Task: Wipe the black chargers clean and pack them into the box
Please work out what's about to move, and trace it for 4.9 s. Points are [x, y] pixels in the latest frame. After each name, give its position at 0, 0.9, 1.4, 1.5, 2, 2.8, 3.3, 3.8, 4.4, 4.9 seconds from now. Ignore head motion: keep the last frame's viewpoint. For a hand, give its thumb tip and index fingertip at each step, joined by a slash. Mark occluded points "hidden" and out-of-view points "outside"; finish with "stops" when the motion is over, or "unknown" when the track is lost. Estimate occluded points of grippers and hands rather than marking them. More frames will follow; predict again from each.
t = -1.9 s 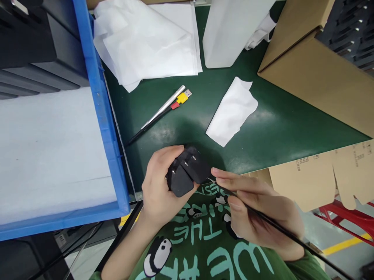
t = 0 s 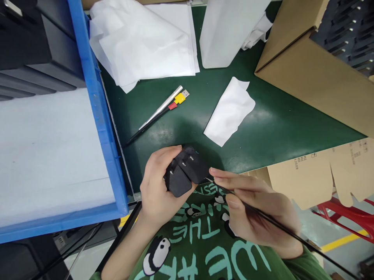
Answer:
black tweezers: [257, 212] [257, 213] [258, 211] [258, 214] [258, 215] [270, 125] [260, 112] stops
white cleaning wipe: [230, 110] [230, 110] [230, 110] [230, 110] [230, 110] [230, 110] [197, 164] [228, 137] [164, 145] [202, 135]
left hand: [191, 172]/[185, 148] [192, 173]/[184, 150] [191, 172]/[185, 149] [191, 172]/[185, 150] [193, 172]/[184, 150] [191, 171]/[185, 151] [191, 173]/[184, 154] [191, 175]/[171, 143] [189, 179]/[154, 137] [190, 179]/[146, 133]
right hand: [224, 192]/[217, 196] [224, 192]/[215, 197] [224, 192]/[214, 195] [224, 192]/[214, 193] [224, 191]/[214, 194] [275, 121]/[264, 100] [224, 187]/[204, 198] [239, 153]/[227, 151] [173, 146]/[173, 149] [194, 144]/[213, 133]

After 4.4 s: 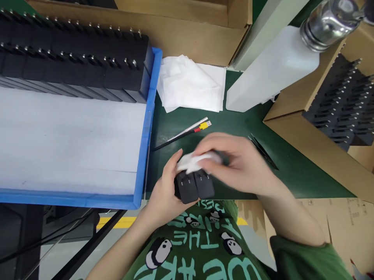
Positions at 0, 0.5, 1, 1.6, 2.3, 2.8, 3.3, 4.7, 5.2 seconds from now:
pair of black chargers: [195, 186] [194, 184] [191, 185] [195, 189] [195, 191] [195, 188] [191, 186] [184, 194] [194, 164]
white cleaning wipe: [196, 161] [220, 161] [213, 178] [208, 188] [185, 171] [193, 163] [211, 174] [190, 153] [169, 157]
left hand: [194, 192]/[179, 150] [195, 192]/[177, 147] [196, 192]/[177, 147] [202, 196]/[184, 149] [198, 191]/[176, 145] [199, 193]/[176, 143] [198, 191]/[179, 144] [172, 182]/[187, 163] [167, 151]/[198, 155]
right hand: [199, 162]/[199, 164] [210, 164]/[227, 160] [221, 189]/[205, 179] [225, 206]/[204, 190] [190, 169]/[175, 196] [207, 157]/[186, 176] [219, 198]/[196, 195] [261, 214]/[207, 245] [216, 272]/[171, 258]

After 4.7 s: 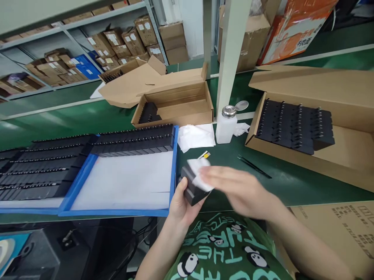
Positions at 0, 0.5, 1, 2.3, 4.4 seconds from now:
pair of black chargers: [195, 184] [197, 170] [192, 169] [369, 146] hidden
white cleaning wipe: [200, 173] [188, 178] [230, 158] stops
left hand: [188, 176]/[194, 169] [185, 165]/[198, 164] [183, 166]/[197, 162] [198, 165]/[204, 165] [145, 155]/[137, 136]
right hand: [223, 179]/[196, 179] [207, 204]/[189, 196] [205, 193]/[183, 184] [359, 164]/[370, 144] [182, 165]/[179, 140]

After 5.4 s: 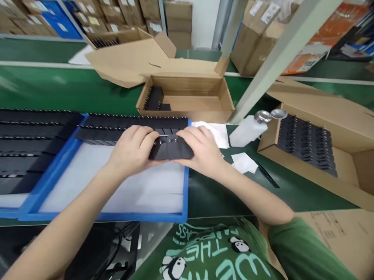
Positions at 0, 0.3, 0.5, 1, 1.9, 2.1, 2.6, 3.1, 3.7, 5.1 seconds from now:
row of four black chargers: [167, 148] [236, 201] [238, 203] [236, 203] [242, 204] [239, 205] [233, 203] stops
pair of black chargers: [167, 148] [236, 201] [239, 202] [238, 199] [248, 199] [242, 200] [248, 206] [254, 221] [226, 202] [167, 102]
left hand: [169, 159]/[161, 142] [236, 211]/[230, 192] [236, 218]/[233, 185] [225, 216]/[220, 185] [232, 207]/[232, 186] [233, 207]/[231, 186] [239, 211]/[242, 188] [264, 239]/[274, 204] [245, 240]/[230, 198] [196, 214]/[179, 178]
right hand: [173, 161]/[178, 138] [241, 208]/[244, 186] [246, 217]/[252, 183] [258, 213]/[273, 181] [267, 217]/[271, 182] [260, 214]/[260, 186] [271, 216]/[273, 193] [285, 241]/[298, 208] [253, 237]/[248, 190] unknown

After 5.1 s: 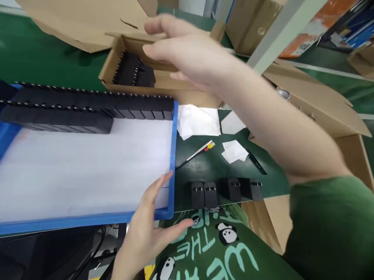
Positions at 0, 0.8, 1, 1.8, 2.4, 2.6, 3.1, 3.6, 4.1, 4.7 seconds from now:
row of four black chargers: [226, 191] [224, 196] [223, 198] [241, 207] [263, 222] [262, 221] [255, 223] [247, 215] [226, 190] [219, 190]
left hand: [183, 212]/[161, 174] [213, 202]/[215, 170] [211, 201]/[216, 171] [234, 211]/[240, 187] [257, 237]/[262, 205] [254, 234]/[259, 207] [245, 234]/[249, 203] [234, 222]/[239, 196] [219, 201]/[217, 180] [216, 200]/[213, 175]

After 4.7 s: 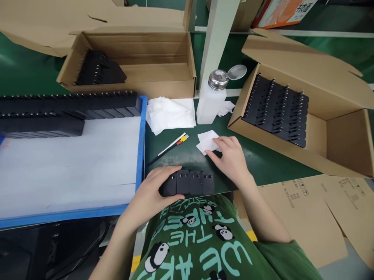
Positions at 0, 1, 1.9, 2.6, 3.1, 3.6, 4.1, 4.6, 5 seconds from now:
white cleaning wipe: [208, 142] [239, 69] [222, 62] [222, 63] [223, 60] [219, 53] [220, 50] [222, 62] [226, 64]
white dispenser bottle with metal cap: [212, 99] [217, 78] hidden [174, 34] [171, 33] [164, 7] outside [176, 10] [183, 44]
left hand: [182, 193]/[181, 168] [216, 91]/[212, 75] unknown
right hand: [209, 148]/[210, 141] [245, 70]/[238, 61] [240, 45]/[229, 46] [239, 43]/[227, 47] [241, 41]/[230, 45] [240, 33]/[228, 39] [241, 26]/[227, 31] [226, 68]/[222, 50] [238, 44]/[227, 47]

